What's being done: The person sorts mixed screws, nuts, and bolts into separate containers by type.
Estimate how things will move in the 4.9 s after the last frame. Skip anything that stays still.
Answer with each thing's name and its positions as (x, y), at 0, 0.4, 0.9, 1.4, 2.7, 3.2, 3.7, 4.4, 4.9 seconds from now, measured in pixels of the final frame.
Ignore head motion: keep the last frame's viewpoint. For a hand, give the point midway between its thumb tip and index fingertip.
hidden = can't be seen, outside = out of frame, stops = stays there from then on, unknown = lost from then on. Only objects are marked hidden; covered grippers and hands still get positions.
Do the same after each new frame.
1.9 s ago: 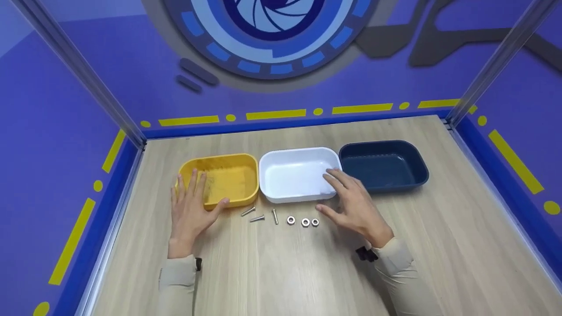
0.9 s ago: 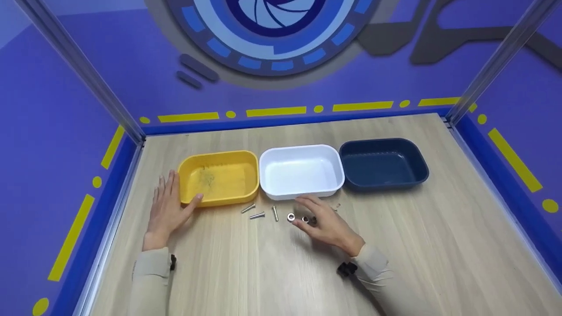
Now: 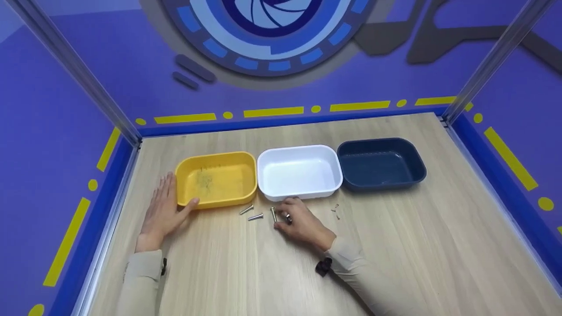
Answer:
silver bolt: (273, 214) (271, 215) (267, 215) (267, 214) (247, 205) (233, 190) (227, 177) (219, 167) (233, 182)
right hand: (278, 220) (276, 222) (273, 221) (274, 220) (255, 208) (242, 194) (236, 180) (229, 170) (228, 168)

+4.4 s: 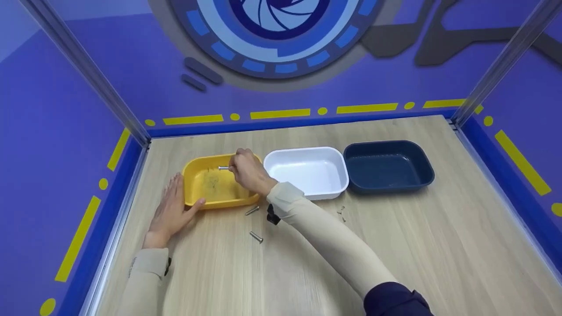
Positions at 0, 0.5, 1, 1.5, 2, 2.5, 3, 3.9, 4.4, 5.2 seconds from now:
silver bolt: (225, 168) (240, 183) stops
right hand: (235, 171) (234, 169) (234, 172) (242, 181) (248, 198) (253, 212) (260, 226) (260, 243) (260, 240) (258, 237)

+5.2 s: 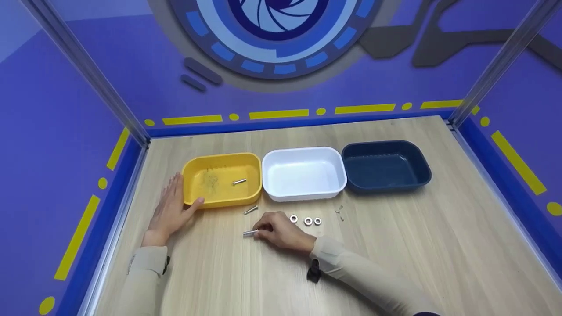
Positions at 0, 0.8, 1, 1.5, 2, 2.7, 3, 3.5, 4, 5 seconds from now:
silver bolt: (250, 232) (241, 213) (238, 208) (229, 199) (222, 185) (220, 168) (219, 166) (227, 171) stops
right hand: (256, 236) (247, 218) (245, 212) (235, 202) (229, 189) (229, 173) (227, 169) (230, 167) (231, 169) (239, 176)

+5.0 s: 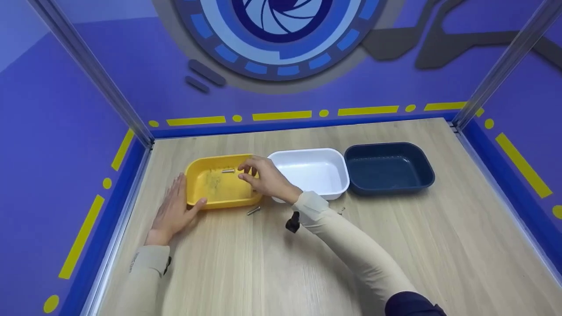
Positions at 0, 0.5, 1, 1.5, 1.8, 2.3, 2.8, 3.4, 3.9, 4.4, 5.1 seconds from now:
right hand: (242, 177) (246, 182) (251, 190) (253, 199) (255, 206) (260, 215) (262, 214) (262, 215) (259, 220) (256, 220) (253, 216)

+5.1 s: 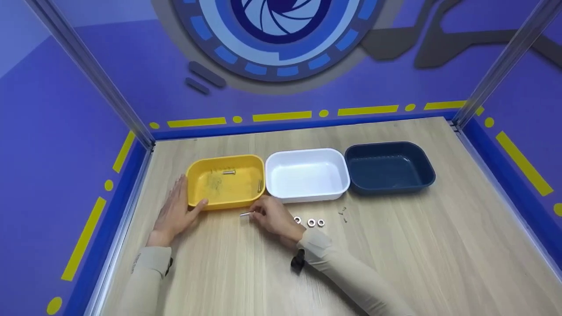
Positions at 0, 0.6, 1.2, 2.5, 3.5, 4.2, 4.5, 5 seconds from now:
silver bolt: (247, 213) (238, 207) (228, 185) (227, 196) stops
right hand: (254, 217) (246, 210) (236, 189) (233, 169) (246, 170) (269, 175) (281, 182) (296, 192)

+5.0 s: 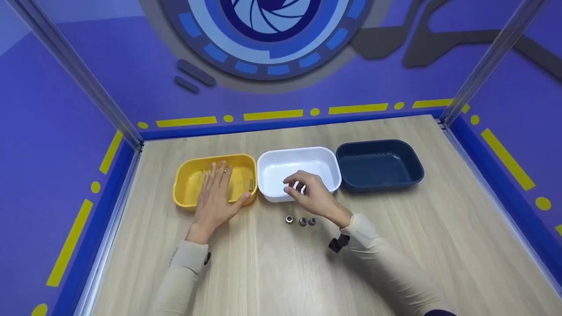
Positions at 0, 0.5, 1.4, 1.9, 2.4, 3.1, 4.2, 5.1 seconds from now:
silver hex nut: (312, 221) (312, 221) (312, 221) (313, 220) (313, 221) (313, 218) (296, 207) (288, 185)
left hand: (244, 183) (261, 185) (271, 180) unknown
right hand: (288, 190) (300, 199) (313, 217) (313, 224) (314, 225) (312, 224) (297, 212) (288, 190)

